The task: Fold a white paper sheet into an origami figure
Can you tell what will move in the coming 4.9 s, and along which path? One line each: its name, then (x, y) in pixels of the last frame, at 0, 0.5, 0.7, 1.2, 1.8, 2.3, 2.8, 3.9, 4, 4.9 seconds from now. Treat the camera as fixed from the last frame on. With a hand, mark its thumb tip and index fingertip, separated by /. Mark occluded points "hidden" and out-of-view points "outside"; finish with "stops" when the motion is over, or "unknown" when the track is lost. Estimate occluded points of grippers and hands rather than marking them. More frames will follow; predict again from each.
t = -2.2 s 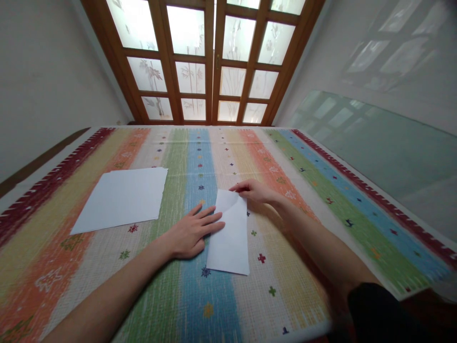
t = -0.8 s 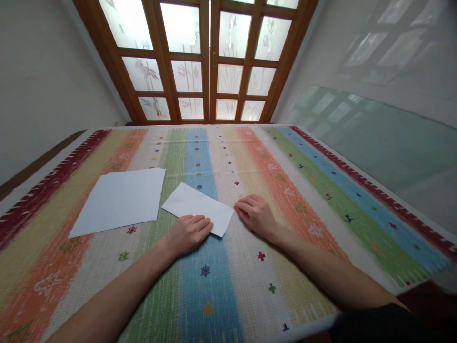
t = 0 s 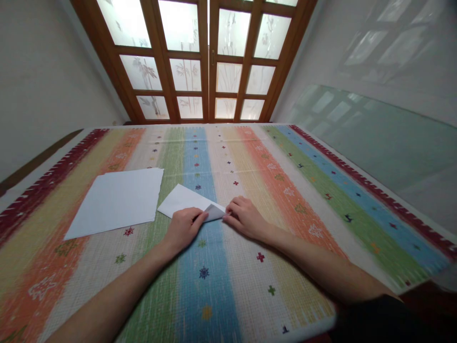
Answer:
left hand: (207, 213)/(205, 223) (198, 209)/(197, 205) (197, 211)/(197, 212) (210, 220)/(215, 207) (210, 219)/(216, 206) (210, 220)/(215, 206) (207, 216)/(213, 202) (204, 217)/(211, 203) (203, 217)/(210, 203) (201, 225)/(195, 223)
right hand: (224, 216)/(228, 215) (221, 207)/(226, 210) (220, 207)/(226, 210) (219, 207)/(224, 210) (228, 205)/(232, 210) (227, 207)/(231, 210) (237, 201)/(238, 203) (209, 236)/(211, 215) (210, 237)/(211, 216) (227, 217)/(227, 220)

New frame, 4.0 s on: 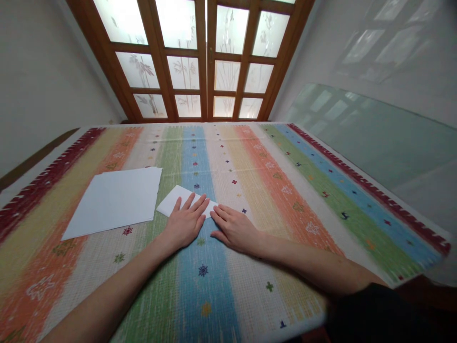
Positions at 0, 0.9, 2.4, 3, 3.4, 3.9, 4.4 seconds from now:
folded white origami paper: (187, 203) (189, 203) (213, 208) stops
left hand: (202, 216)/(209, 202) (200, 224)/(194, 222) (204, 220)/(209, 210) (205, 215)/(208, 207) (215, 214)/(222, 202) (216, 217)/(221, 203) (213, 219)/(219, 204)
right hand: (209, 236)/(210, 215) (226, 216)/(226, 219) (231, 215)/(226, 216) (223, 202)/(230, 205) (224, 203)/(232, 204) (243, 204)/(241, 201) (236, 231)/(232, 212)

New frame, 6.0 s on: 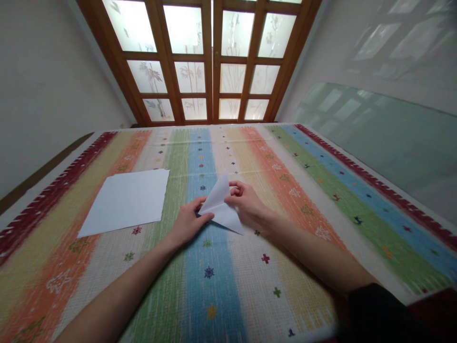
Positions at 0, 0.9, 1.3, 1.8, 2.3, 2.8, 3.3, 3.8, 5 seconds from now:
folded white origami paper: (221, 206) (207, 183) (214, 193) (216, 194) (218, 204) (219, 204) (219, 201) (219, 202) (218, 213)
left hand: (213, 214)/(212, 199) (195, 182)/(189, 191) (206, 188)/(203, 193) (228, 209)/(214, 182) (229, 218)/(220, 184) (229, 221)/(218, 182) (227, 219)/(218, 181) (217, 215)/(217, 182) (207, 219)/(218, 201)
right hand: (224, 201)/(224, 187) (213, 210)/(221, 216) (222, 197)/(217, 195) (221, 197)/(217, 191) (215, 210)/(210, 187) (217, 217)/(209, 188) (217, 216)/(211, 191) (221, 209)/(213, 185) (230, 209)/(218, 204)

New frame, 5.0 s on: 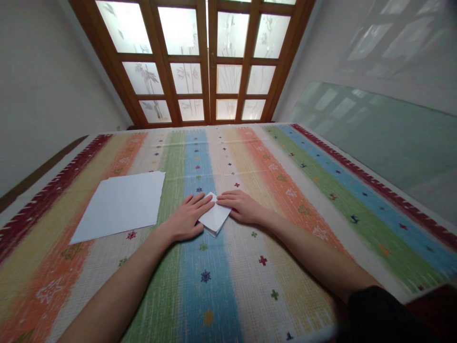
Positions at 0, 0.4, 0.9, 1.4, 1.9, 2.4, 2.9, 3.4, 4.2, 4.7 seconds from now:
folded white origami paper: (214, 215) (215, 216) (214, 214) (214, 215) (212, 211) (208, 202) (191, 194) (220, 209) (211, 204) (213, 199)
left hand: (204, 222)/(215, 204) (214, 223)/(216, 203) (214, 227)/(214, 198) (210, 223)/(214, 197) (201, 222)/(199, 194) (191, 194)/(193, 191) (174, 195)/(172, 190) (204, 206)/(200, 203) (185, 205)/(189, 205) (174, 193)/(174, 190)
right hand: (226, 211)/(215, 206) (223, 227)/(216, 208) (222, 224)/(221, 213) (229, 224)/(227, 213) (229, 218)/(224, 197) (225, 201)/(228, 185) (220, 219)/(231, 211) (224, 209)/(233, 196) (241, 207)/(233, 187) (244, 198)/(239, 186)

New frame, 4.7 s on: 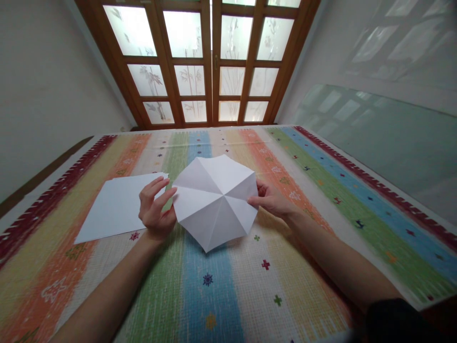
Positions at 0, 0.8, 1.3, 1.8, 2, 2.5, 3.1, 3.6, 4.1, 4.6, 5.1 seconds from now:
folded white origami paper: (216, 201) (239, 212) (226, 207) (223, 199) (223, 200) (226, 210) (225, 215) (223, 205) (222, 196) (220, 202) (222, 207)
left hand: (178, 195)/(178, 192) (180, 186)/(192, 181) (200, 203)/(199, 201) (193, 202)/(189, 188) (195, 202)/(191, 189) (206, 207)/(204, 199) (212, 211)/(211, 203) (200, 202)/(195, 192) (190, 196)/(184, 188) (194, 199)/(192, 191) (201, 202)/(197, 195)
right hand: (248, 201)/(242, 189) (253, 198)/(246, 186) (251, 197)/(246, 187) (252, 191)/(251, 183) (250, 190)/(249, 182) (236, 204)/(231, 193) (230, 209)/(225, 199) (243, 195)/(240, 186) (251, 189)/(250, 179) (246, 194)/(243, 185) (240, 201)/(236, 189)

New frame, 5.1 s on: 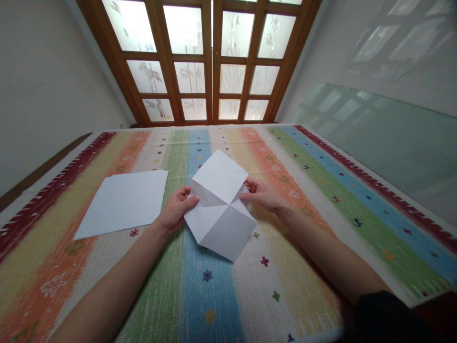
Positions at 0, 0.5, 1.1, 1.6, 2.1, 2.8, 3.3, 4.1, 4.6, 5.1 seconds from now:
folded white origami paper: (221, 205) (219, 209) (221, 217) (221, 224) (222, 226) (222, 221) (222, 216) (227, 208) (231, 209) (227, 195)
left hand: (201, 199)/(197, 192) (200, 200)/(202, 192) (209, 202)/(211, 196) (217, 209)/(218, 203) (223, 214)/(221, 204) (208, 203)/(210, 189) (218, 214)/(214, 190) (197, 194)/(205, 190) (201, 201)/(198, 197) (196, 201)/(194, 185)
right hand: (240, 199)/(236, 187) (237, 201)/(232, 189) (228, 207)/(222, 193) (222, 215)/(219, 201) (219, 216)/(220, 205) (225, 206)/(224, 196) (225, 205)/(225, 196) (239, 197)/(238, 187) (248, 192)/(249, 185) (255, 182)/(256, 173)

